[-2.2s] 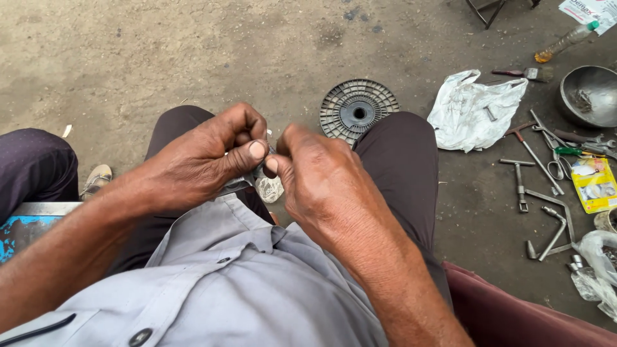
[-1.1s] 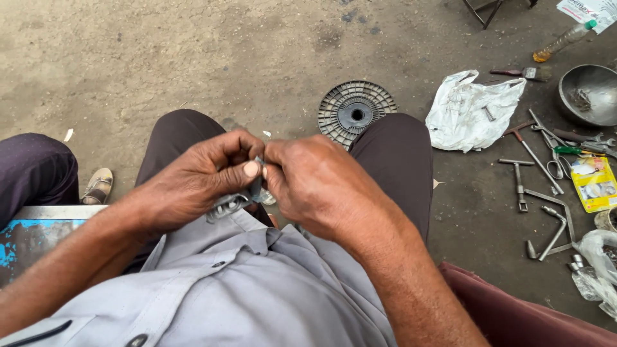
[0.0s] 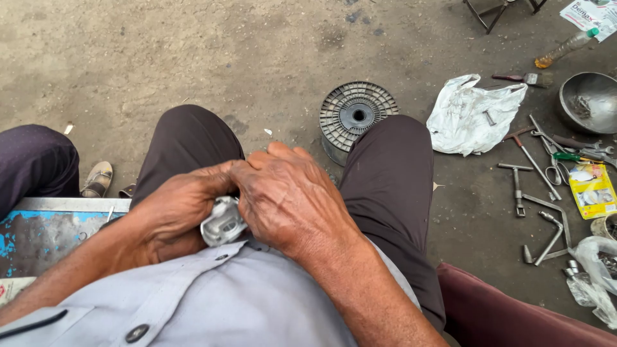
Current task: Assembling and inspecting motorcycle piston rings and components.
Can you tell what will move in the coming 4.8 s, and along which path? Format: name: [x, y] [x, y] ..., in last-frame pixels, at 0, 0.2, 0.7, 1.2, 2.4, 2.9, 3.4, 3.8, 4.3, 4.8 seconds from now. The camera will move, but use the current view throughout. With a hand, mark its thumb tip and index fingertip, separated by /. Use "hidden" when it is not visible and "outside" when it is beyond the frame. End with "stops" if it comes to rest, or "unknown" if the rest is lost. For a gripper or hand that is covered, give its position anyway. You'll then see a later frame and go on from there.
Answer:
silver metal piston: [223, 223] [202, 175] [217, 210] [199, 181] [219, 197] [220, 185] [216, 195] [217, 191] [216, 189] [222, 184]
piston ring set in bluish wrapping: [225, 160] [220, 146] [243, 189] [228, 148] [250, 147] [233, 140] [237, 153] [230, 141] [236, 143] [236, 136]
left hand: [240, 168]/[259, 175] [208, 131]/[224, 142] [248, 162]/[253, 174] [214, 120]/[228, 137] [246, 156]/[261, 160] [227, 149]/[247, 140] [235, 158]/[243, 164] [227, 147]/[247, 148] [229, 154]/[246, 148] [240, 156]/[242, 143]
right hand: [241, 192]/[236, 183] [238, 197]/[231, 196] [246, 181]/[257, 181] [236, 190]/[245, 194] [258, 134]/[263, 139] [249, 125]/[256, 143] [257, 140]/[248, 134] [246, 125]/[252, 142] [246, 137]/[255, 142] [248, 139]/[256, 144]

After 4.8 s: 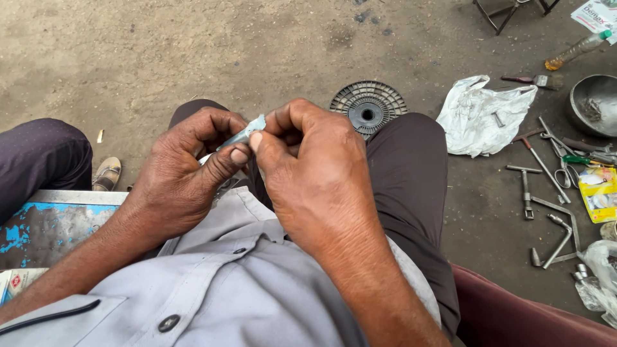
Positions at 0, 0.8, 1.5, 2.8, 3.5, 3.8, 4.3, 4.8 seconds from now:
silver metal piston: [229, 183] [231, 199] [241, 198] [239, 218] [245, 196] [258, 185] [245, 174] [274, 184]
piston ring set in bluish wrapping: [245, 134] [260, 141] [271, 146] [272, 183] [271, 147] [288, 140] [277, 136] [300, 155]
left hand: [249, 155]/[251, 142] [241, 151]/[254, 157] [256, 151]/[280, 154] [256, 174]/[273, 190] [246, 139]/[288, 161] [270, 136]/[303, 149] [258, 129]/[279, 136] [283, 139]/[299, 156]
right hand: [258, 138]/[266, 143] [269, 146]/[275, 138] [317, 159]/[317, 134] [296, 198]/[301, 196] [314, 154]/[315, 148] [308, 144]/[309, 129] [298, 145]/[300, 131] [312, 162]/[320, 152]

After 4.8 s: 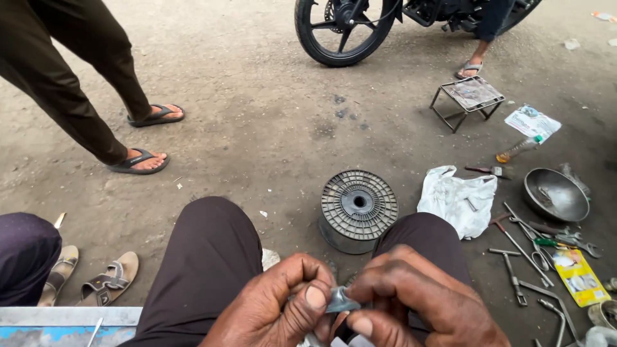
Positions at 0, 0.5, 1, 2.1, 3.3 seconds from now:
silver metal piston: [310, 342] [314, 334] [316, 327] [305, 335] [315, 324]
piston ring set in bluish wrapping: [339, 301] [349, 321] [336, 269] [329, 286] [342, 275]
left hand: [322, 284]/[332, 295] [337, 289]/[342, 323] [322, 269]/[332, 287] [310, 267]/[325, 308] [331, 272]/[331, 273]
right hand: [356, 311]/[362, 296] [371, 321]/[374, 309] [346, 284]/[360, 280] [347, 290]/[339, 280] [353, 266]/[360, 282]

